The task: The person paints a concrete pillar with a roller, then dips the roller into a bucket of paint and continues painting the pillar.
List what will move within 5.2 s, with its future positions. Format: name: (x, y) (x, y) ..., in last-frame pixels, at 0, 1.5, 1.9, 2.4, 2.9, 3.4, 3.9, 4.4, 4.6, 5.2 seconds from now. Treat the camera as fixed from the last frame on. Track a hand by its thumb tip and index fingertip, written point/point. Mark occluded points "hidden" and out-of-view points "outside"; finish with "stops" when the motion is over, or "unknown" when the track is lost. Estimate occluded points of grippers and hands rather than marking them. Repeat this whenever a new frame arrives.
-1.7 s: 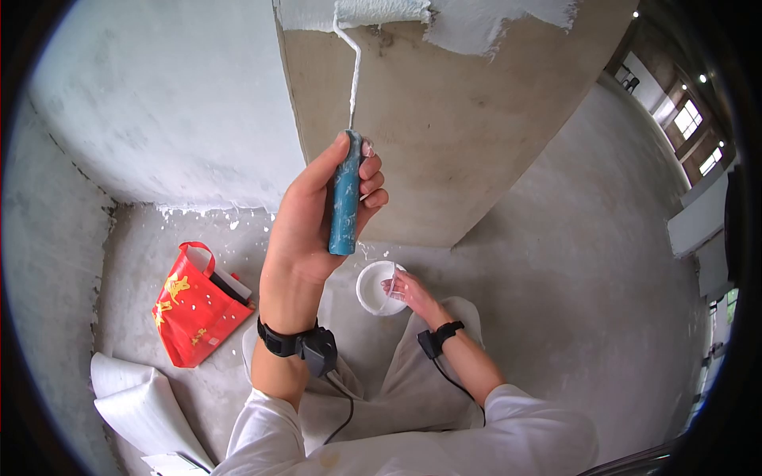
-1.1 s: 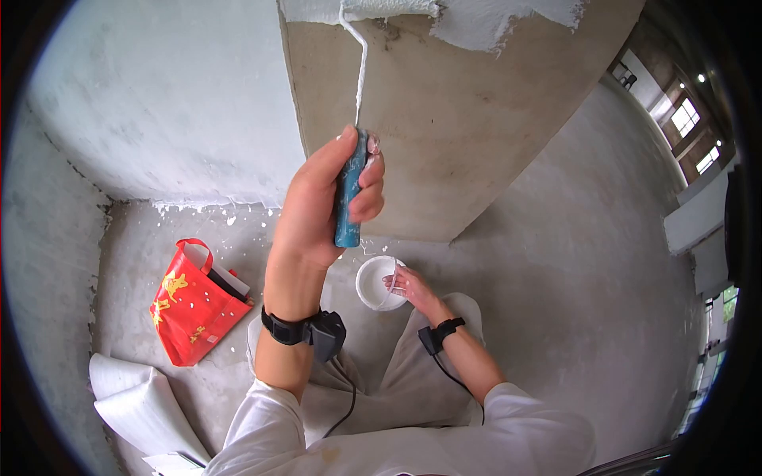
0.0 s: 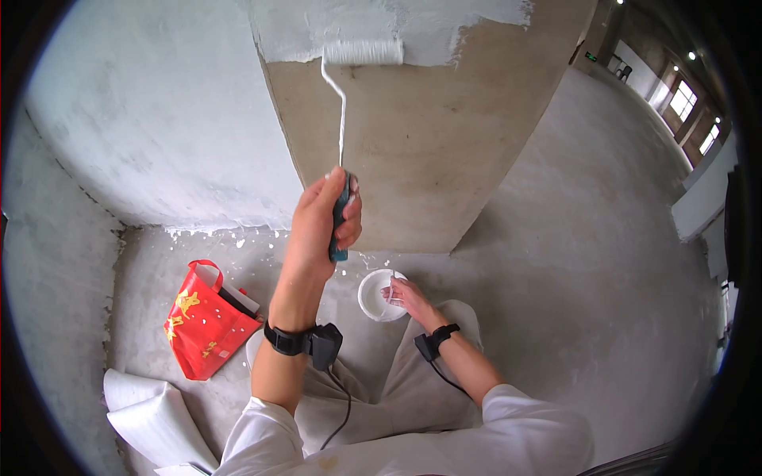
paint roller with teal handle: (343, 131) (319, 121) (304, 132) (300, 147) (302, 150) (272, 124) (282, 154) (283, 165) stops
left hand: (338, 168)/(354, 189) (315, 157)/(336, 175) (302, 168)/(321, 184) (298, 184)/(313, 200) (303, 188)/(319, 204) (273, 158)/(293, 175) (279, 185)/(294, 202) unknown

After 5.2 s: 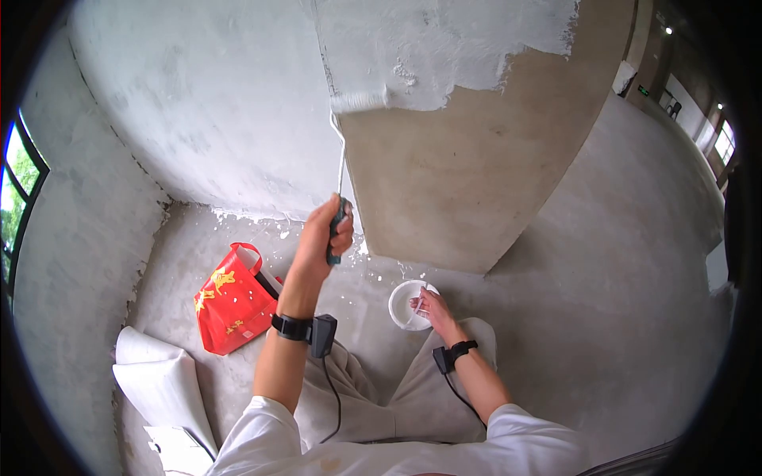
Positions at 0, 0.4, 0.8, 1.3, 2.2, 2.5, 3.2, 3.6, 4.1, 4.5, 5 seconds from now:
paint roller with teal handle: (342, 167) (317, 122) (338, 184) (331, 153) (372, 192) (375, 154) (400, 148) (407, 192) (433, 155) (431, 195) (448, 159)
left hand: (333, 194)/(346, 212) (311, 155)/(324, 175) (329, 209)/(340, 227) (326, 183)/(337, 201) (366, 216)/(374, 236) (369, 184)/(378, 207) (396, 180)/(402, 204) (403, 216)/(409, 238) (427, 184)/(433, 210) (426, 219)/(430, 240) (443, 188)/(447, 211)

